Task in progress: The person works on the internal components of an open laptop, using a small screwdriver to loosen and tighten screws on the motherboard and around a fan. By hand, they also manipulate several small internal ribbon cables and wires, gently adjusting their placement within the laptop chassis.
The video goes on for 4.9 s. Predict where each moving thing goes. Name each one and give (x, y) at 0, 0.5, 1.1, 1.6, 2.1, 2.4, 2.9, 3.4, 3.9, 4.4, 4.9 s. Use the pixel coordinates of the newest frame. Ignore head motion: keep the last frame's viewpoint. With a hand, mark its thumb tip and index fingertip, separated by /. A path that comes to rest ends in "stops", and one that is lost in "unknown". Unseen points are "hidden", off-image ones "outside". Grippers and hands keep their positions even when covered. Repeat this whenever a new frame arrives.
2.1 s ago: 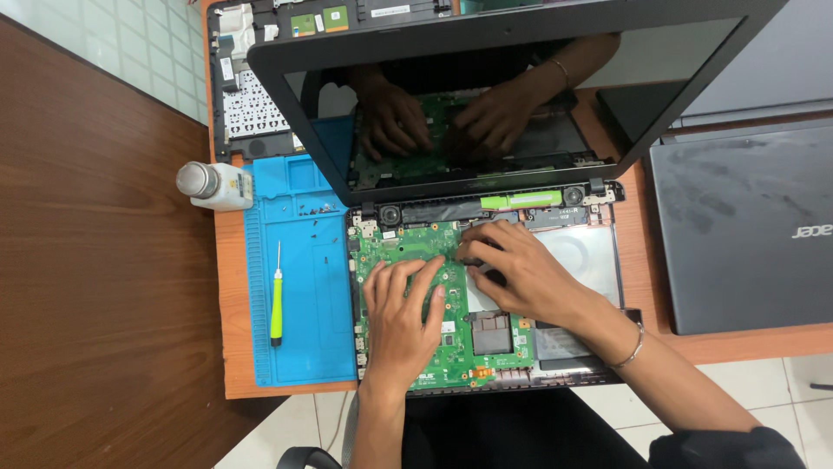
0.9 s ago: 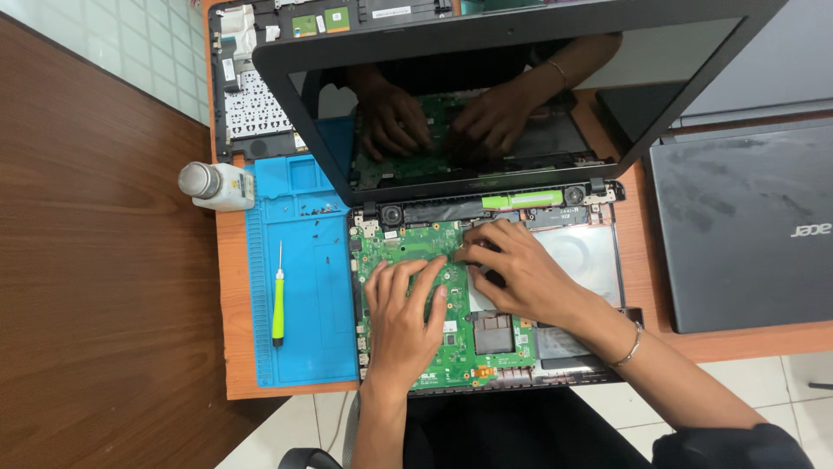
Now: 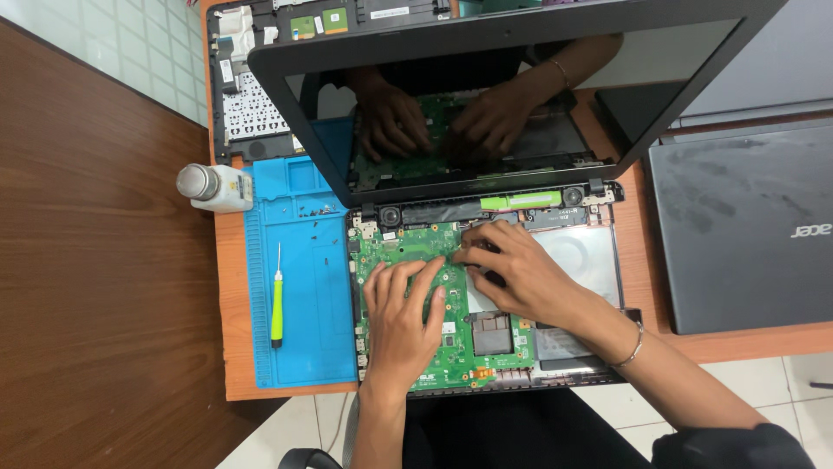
thin black antenna wire: (465, 249) (464, 249) (466, 252) (465, 249) (465, 249) (466, 252) (474, 255) (489, 260) stops
right hand: (472, 278)/(457, 260) (471, 278)/(464, 263) (475, 283)/(458, 265) (472, 277)/(462, 261) (472, 276)/(461, 260) (475, 281)/(459, 264) (494, 282)/(474, 253) (503, 272)/(493, 253) (503, 272)/(497, 254) (503, 278)/(500, 266) (504, 281)/(502, 267)

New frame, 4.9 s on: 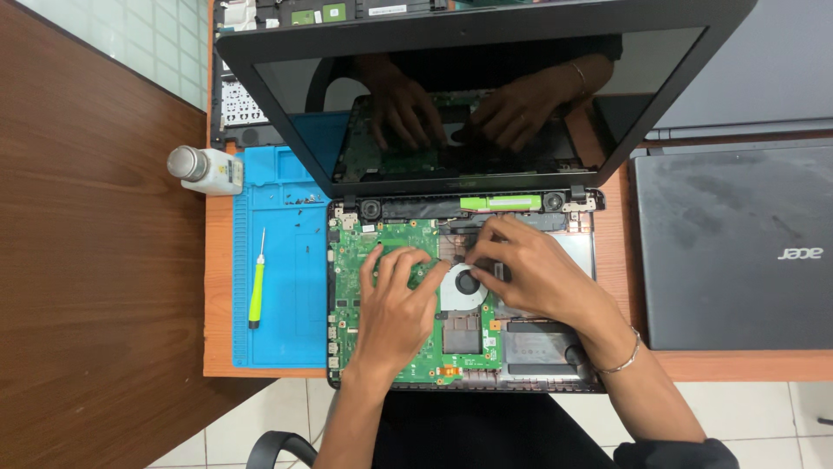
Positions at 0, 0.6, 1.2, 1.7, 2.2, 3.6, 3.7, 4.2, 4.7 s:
thin black antenna wire: (459, 262) (461, 261) (472, 258) (472, 222) (480, 230) (530, 231) (532, 232) (542, 235) (543, 236)
left hand: (428, 289)/(446, 263) (430, 286)/(447, 265) (438, 278)/(448, 262) (446, 241)/(444, 222) (455, 254)/(449, 245) (483, 256)/(484, 251) (487, 256)/(488, 253) (509, 263)/(508, 261) (514, 260)/(510, 256)
right hand: (475, 278)/(474, 264) (475, 282)/(469, 262) (480, 271)/(483, 257) (507, 233)/(502, 221) (517, 224)/(511, 213) (606, 250)/(577, 217) (604, 251)/(577, 219) (599, 259)/(575, 229) (595, 264)/(574, 226)

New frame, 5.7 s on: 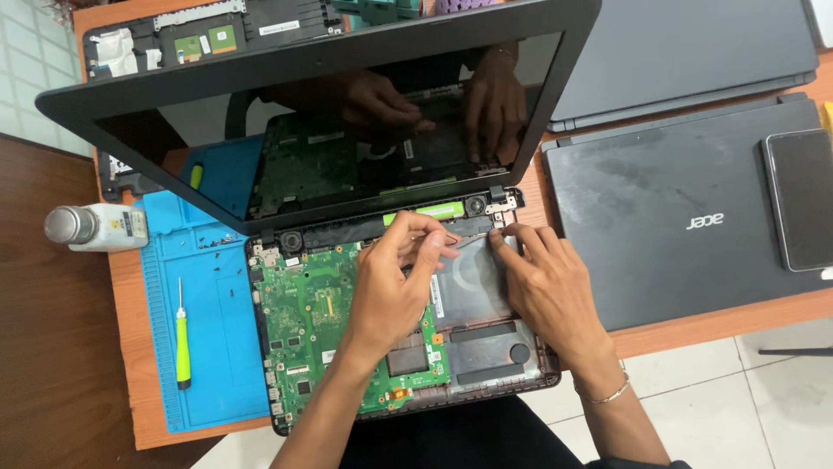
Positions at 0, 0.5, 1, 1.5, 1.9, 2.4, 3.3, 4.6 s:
thin black antenna wire: (472, 238) (459, 240) (446, 241) (432, 245) (419, 249) (413, 252) (415, 255) (408, 266)
left hand: (441, 235)/(444, 235) (431, 261)/(433, 243) (414, 255)/(417, 237) (407, 279)/(403, 257) (391, 279)/(393, 262) (389, 267)/(395, 255) (392, 286)/(400, 277) (385, 283)/(392, 272)
right hand: (514, 264)/(492, 235) (506, 272)/(482, 236) (499, 279)/(472, 238) (488, 284)/(459, 242) (475, 286)/(446, 245) (468, 289)/(432, 253) (458, 278)/(432, 255) (441, 290)/(418, 279)

